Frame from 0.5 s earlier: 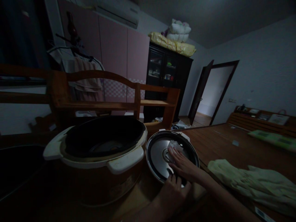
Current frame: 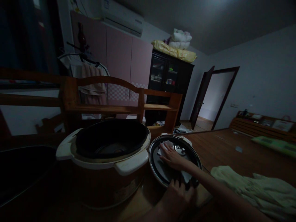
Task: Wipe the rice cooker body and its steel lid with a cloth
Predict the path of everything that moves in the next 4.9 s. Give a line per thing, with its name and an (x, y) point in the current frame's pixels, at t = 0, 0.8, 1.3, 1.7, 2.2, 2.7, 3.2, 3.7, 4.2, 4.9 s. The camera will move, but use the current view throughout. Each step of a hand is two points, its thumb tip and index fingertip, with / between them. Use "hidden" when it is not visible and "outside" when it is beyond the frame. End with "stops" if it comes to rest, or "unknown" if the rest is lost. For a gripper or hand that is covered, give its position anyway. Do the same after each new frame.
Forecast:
small white wiping cloth: (165, 148) (164, 168) (171, 177) (175, 177) (184, 174) (188, 159) (187, 159) (183, 175) (180, 176) (182, 161)
right hand: (161, 157)/(161, 144) (170, 173)/(161, 170) (177, 171)/(172, 177) (179, 171)/(179, 178) (185, 169)/(187, 177) (190, 164)/(186, 165) (193, 168)/(185, 161) (188, 172)/(184, 175) (188, 177)/(184, 176) (187, 171)/(179, 160)

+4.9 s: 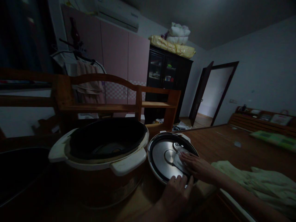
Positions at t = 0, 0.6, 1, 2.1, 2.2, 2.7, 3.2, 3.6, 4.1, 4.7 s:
small white wiping cloth: (181, 158) (179, 156) (178, 157) (173, 159) (175, 157) (171, 154) (167, 152) (163, 150) (161, 147) (163, 155)
left hand: (189, 189)/(193, 177) (190, 190)/(195, 181) (190, 189)/(193, 182) (190, 189)/(193, 182) (190, 189)/(193, 182) (190, 189)/(193, 183) (190, 189)/(193, 184) (190, 190)/(191, 185) (190, 189)/(191, 184) (190, 188)/(194, 181)

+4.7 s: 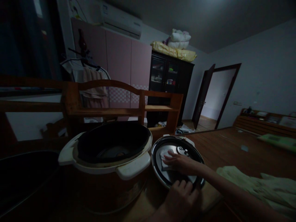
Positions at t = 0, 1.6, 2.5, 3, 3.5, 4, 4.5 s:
small white wiping cloth: (166, 160) (170, 149) (163, 165) (172, 180) (181, 180) (183, 179) (186, 158)
left hand: (196, 195)/(199, 187) (196, 194)/(199, 186) (195, 197)/(197, 189) (195, 200)/(198, 195) (195, 196)/(196, 190) (197, 199)/(197, 192) (196, 199)/(197, 192)
right hand: (175, 167)/(163, 162) (170, 154)/(168, 148) (171, 176)/(159, 174) (180, 184)/(174, 185) (189, 186)/(180, 179) (196, 179)/(189, 180) (194, 166)/(184, 163)

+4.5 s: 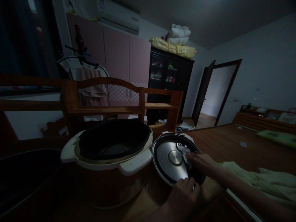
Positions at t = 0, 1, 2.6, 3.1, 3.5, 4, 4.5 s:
small white wiping cloth: (186, 154) (189, 157) (187, 164) (186, 163) (178, 155) (167, 143) (169, 139)
left hand: (196, 193)/(198, 186) (195, 194)/(197, 190) (196, 194)/(197, 192) (196, 194)/(196, 192) (195, 195)/(196, 193) (195, 194)/(198, 186) (197, 192)/(198, 185)
right hand: (194, 161)/(185, 159) (184, 166)/(188, 165) (194, 173)/(185, 166) (194, 173)/(184, 164) unknown

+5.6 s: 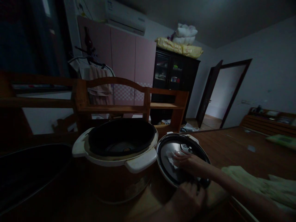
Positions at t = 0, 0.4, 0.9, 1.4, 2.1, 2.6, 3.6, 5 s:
small white wiping cloth: (172, 144) (171, 146) (178, 149) (179, 150) (187, 159) (193, 163) hidden (187, 162)
left hand: (200, 196)/(203, 189) (202, 195)/(203, 187) (201, 193)/(201, 187) (201, 193)/(200, 192) (201, 195)/(202, 190) (203, 196)/(203, 189) (202, 196)/(199, 196) (202, 196)/(201, 194)

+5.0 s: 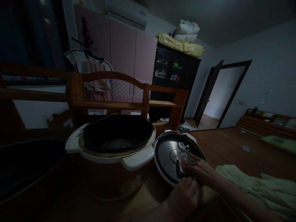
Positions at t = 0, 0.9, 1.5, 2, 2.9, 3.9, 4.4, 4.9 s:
small white wiping cloth: (184, 160) (176, 153) (182, 161) (183, 151) (187, 160) (186, 147) (186, 152) (181, 144)
left hand: (197, 194)/(196, 192) (197, 192)/(197, 191) (196, 193)/(196, 191) (197, 193)/(200, 185) (197, 192)/(198, 190) (197, 192)/(200, 182) (196, 193)/(198, 188) (196, 195)/(199, 188)
right hand: (189, 169)/(178, 167) (182, 159)/(172, 154) (189, 169)/(178, 164) (192, 160)/(180, 151) (192, 166)/(186, 163) (189, 152)/(185, 149) (189, 158)/(184, 155) (187, 153)/(179, 144)

